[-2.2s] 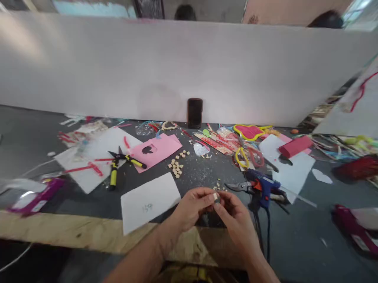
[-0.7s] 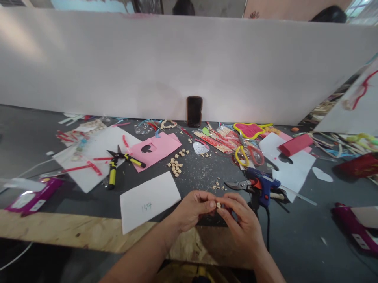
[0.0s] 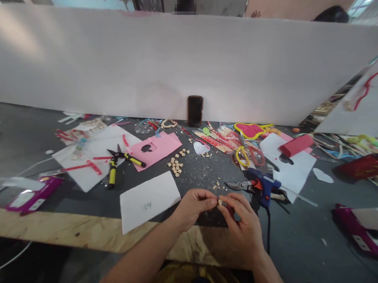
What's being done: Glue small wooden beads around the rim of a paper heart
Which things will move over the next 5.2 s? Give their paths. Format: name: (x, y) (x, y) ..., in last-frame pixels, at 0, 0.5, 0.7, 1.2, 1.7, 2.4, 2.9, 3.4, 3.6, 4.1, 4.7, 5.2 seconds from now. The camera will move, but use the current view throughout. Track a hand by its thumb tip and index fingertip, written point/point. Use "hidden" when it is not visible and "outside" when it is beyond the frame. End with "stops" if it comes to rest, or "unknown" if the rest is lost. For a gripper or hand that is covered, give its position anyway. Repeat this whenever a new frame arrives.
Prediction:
glued wooden bead cluster: (220, 202) (219, 202) (219, 203) (220, 204) (218, 204) (219, 204) (214, 196) (206, 191) (203, 189) (197, 186) (218, 201) (221, 205)
left hand: (219, 201)/(218, 201) (219, 202)/(219, 203) (219, 202)/(218, 203) (221, 203)/(220, 204) (218, 201)/(218, 207) (220, 203)/(219, 204) (213, 197)/(215, 197) (197, 192)/(198, 195) (197, 191)/(198, 193) (192, 185)/(199, 185) (218, 200)/(222, 202) (205, 185)/(206, 193)
right hand: (223, 206)/(218, 198) (223, 206)/(218, 199) (223, 206)/(217, 198) (222, 207)/(216, 199) (220, 207)/(217, 201) (221, 208)/(217, 200) (240, 211)/(233, 203) (262, 220)/(256, 209) (277, 220)/(271, 211) (275, 208)/(277, 200) (222, 207)/(217, 201) (223, 208)/(222, 205)

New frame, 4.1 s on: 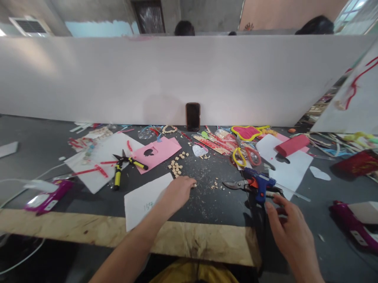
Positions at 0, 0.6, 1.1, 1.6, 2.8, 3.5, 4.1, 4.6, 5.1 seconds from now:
blue hot glue gun: (260, 182) (260, 182) (260, 182) (260, 182) (260, 182) (260, 182) (260, 182) (275, 181) (252, 200)
glued wooden bead cluster: (195, 186) (213, 198) (217, 202) (211, 204) stops
small wooden bead: hidden hidden hidden hidden hidden hidden hidden (219, 178) (211, 185)
left hand: (190, 184)/(197, 185) (213, 196)/(217, 198) (200, 182)/(202, 191) (210, 201)/(211, 205) (192, 189)/(191, 193) (190, 182)/(197, 177) (214, 178)/(218, 180) (217, 177)/(219, 179) (212, 185)/(211, 183)
right hand: (268, 203)/(271, 196) (217, 203)/(213, 197) (218, 204)/(218, 202) (213, 207)/(210, 205) (209, 202)/(208, 199) (236, 213)/(234, 203) (256, 196)/(267, 190) (267, 199)/(276, 192) (247, 213)/(240, 209)

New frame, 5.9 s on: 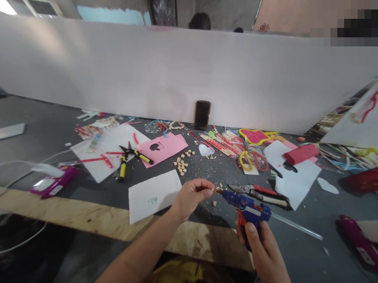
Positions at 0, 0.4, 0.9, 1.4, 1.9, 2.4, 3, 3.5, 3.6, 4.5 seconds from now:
blue hot glue gun: (249, 208) (251, 209) (251, 210) (275, 196) (271, 190) stops
glued wooden bead cluster: (214, 204) (214, 204) (214, 204) (214, 204) (214, 204) (214, 203) (221, 208) (223, 214) stops
small wooden bead: (214, 189) (215, 190) (215, 190) (210, 188) (208, 189) (208, 192) (219, 207) hidden hidden hidden
left hand: (216, 190)/(214, 189) (217, 191)/(215, 188) (216, 191)/(213, 188) (212, 188)/(209, 186) (210, 190)/(208, 188) (209, 192)/(207, 190) (218, 205)/(223, 207) (221, 212)/(227, 214) (221, 211)/(227, 214) (217, 211)/(220, 211)
right hand: (246, 221)/(239, 223) (245, 224)/(240, 225) (248, 223)/(241, 224) (272, 203)/(261, 203) (271, 196)/(277, 210) (219, 202)/(210, 200) (223, 211)/(219, 209) (225, 216)/(220, 214) (225, 217)/(221, 215) (226, 219)/(223, 216)

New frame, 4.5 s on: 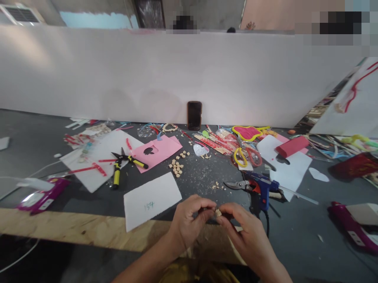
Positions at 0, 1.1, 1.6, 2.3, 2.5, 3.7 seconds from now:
glued wooden bead cluster: (218, 213) (213, 212) (212, 215) (211, 211) (211, 211) (211, 202)
left hand: (212, 209)/(215, 209) (215, 211)/(212, 215) (212, 212)/(212, 217) (212, 209)/(211, 214) (213, 208)/(211, 212) (201, 208)/(205, 203)
right hand: (222, 216)/(218, 214) (218, 215)/(212, 213) (217, 216)/(211, 214) (216, 213)/(209, 211) (215, 213)/(210, 211) (216, 203)/(213, 199)

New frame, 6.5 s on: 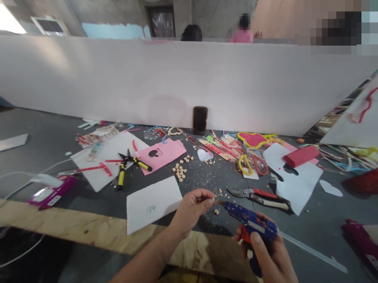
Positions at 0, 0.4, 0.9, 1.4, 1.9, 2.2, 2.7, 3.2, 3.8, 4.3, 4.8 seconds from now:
blue hot glue gun: (253, 222) (253, 222) (255, 225) (254, 226) (254, 227) (254, 228) (269, 205) (268, 189) (271, 194) stops
glued wooden bead cluster: (216, 211) (216, 211) (216, 211) (216, 211) (216, 211) (216, 211) (216, 211) (216, 211) (216, 212) (217, 217) (219, 222)
small wooden bead: (214, 200) (215, 202) (216, 203) (215, 204) (214, 204) (214, 205) (211, 203) (207, 205) (207, 209) (213, 216) (216, 221)
left hand: (216, 199)/(214, 198) (218, 202)/(216, 199) (220, 204)/(217, 201) (219, 205)/(216, 202) (218, 204)/(215, 201) (218, 205)/(215, 202) (213, 204)/(211, 201) (208, 207)/(207, 205) (208, 210)/(209, 209) (212, 216)/(215, 217) (216, 220)/(220, 221)
right hand: (254, 229)/(251, 214) (253, 231)/(252, 217) (255, 231)/(254, 220) (252, 233)/(253, 220) (252, 234)/(253, 221) (252, 233)/(253, 221) (271, 208)/(265, 206) (272, 190)/(279, 204) (221, 214)/(212, 207) (219, 219)/(216, 213) (220, 222)/(216, 220)

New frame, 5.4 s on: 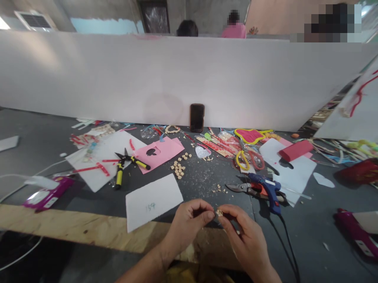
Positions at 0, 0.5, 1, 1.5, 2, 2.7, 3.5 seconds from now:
left hand: (214, 213)/(214, 215) (218, 213)/(218, 218) (219, 214)/(217, 223) (219, 215)/(217, 224) (218, 214)/(219, 223) (218, 215)/(219, 220) (218, 215)/(218, 224)

